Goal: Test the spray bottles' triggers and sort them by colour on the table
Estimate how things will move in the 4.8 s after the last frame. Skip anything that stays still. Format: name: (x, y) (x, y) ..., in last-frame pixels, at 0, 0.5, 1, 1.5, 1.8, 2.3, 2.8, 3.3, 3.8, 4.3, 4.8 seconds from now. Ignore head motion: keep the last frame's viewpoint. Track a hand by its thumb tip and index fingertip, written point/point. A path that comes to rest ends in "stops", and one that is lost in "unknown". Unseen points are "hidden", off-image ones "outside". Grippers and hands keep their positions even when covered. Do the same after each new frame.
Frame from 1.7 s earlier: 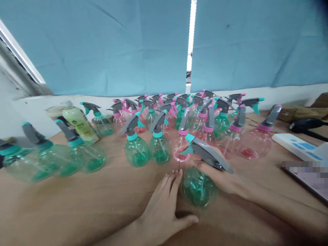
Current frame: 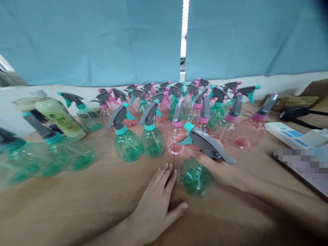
right hand: (192, 152)/(192, 152) (190, 153)/(183, 146) (191, 152)/(180, 146) (190, 153)/(178, 140) (192, 153)/(185, 148) (194, 156)/(191, 153) (196, 155)/(187, 148) (194, 155)/(184, 146) (195, 155)/(188, 145) (195, 155)/(187, 149) (198, 156)/(196, 151)

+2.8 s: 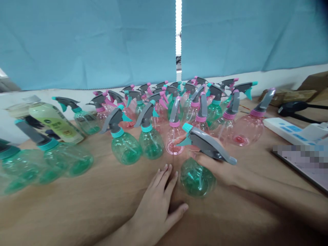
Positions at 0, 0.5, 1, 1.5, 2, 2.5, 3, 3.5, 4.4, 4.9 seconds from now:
right hand: (194, 156)/(184, 149) (193, 155)/(182, 147) (193, 156)/(185, 146) (193, 156)/(185, 150) (196, 157)/(194, 152) (196, 157)/(190, 154) (194, 156)/(182, 148) (192, 155)/(179, 144) (192, 155)/(180, 145) (193, 155)/(192, 153)

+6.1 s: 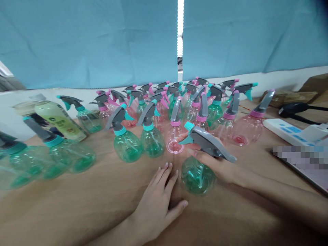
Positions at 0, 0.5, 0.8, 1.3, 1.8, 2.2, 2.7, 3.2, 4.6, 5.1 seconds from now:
green spray bottle with grey and teal trigger: (201, 162) (201, 161) (201, 162) (201, 162) (202, 162) (201, 162) (201, 162) (190, 170) (96, 155) (99, 150)
left hand: (186, 203)/(178, 173) (186, 203)/(178, 173) (186, 204)/(178, 173) (186, 203)/(178, 173) (184, 202)/(178, 172) (184, 200)/(178, 171) (182, 198)/(178, 170) (184, 201)/(177, 168) (93, 196)/(89, 182) (99, 199)/(98, 187)
right hand: (190, 150)/(189, 147) (191, 151)/(186, 146) (190, 151)/(183, 144) (190, 152)/(196, 152) (190, 151)/(201, 154) (189, 150)/(183, 142) (190, 151)/(186, 142) (175, 157)/(174, 147) (88, 154)/(94, 142) (90, 147)/(99, 134)

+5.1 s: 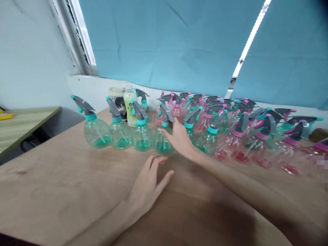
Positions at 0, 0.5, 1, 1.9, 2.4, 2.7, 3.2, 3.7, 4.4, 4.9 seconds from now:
green spray bottle with grey and teal trigger: (188, 132) (188, 132) (188, 132) (186, 133) (186, 134) (186, 134) (187, 141) (205, 167) (267, 174) (275, 164)
left hand: (169, 171)/(167, 161) (168, 171)/(167, 161) (163, 167)/(163, 159) (167, 157)/(169, 145) (170, 155)/(171, 142) (169, 155)/(169, 142) (168, 153)/(169, 148) (212, 190)/(198, 156) (281, 211)/(241, 162) (233, 203)/(227, 173)
right hand: (160, 129)/(166, 120) (188, 138)/(191, 132) (180, 132)/(191, 127) (181, 133)/(187, 130) (183, 135)/(187, 131) (184, 136)/(187, 132) (186, 145)/(188, 136) (218, 188)/(200, 160) (263, 158)/(249, 149) (262, 150)/(262, 157)

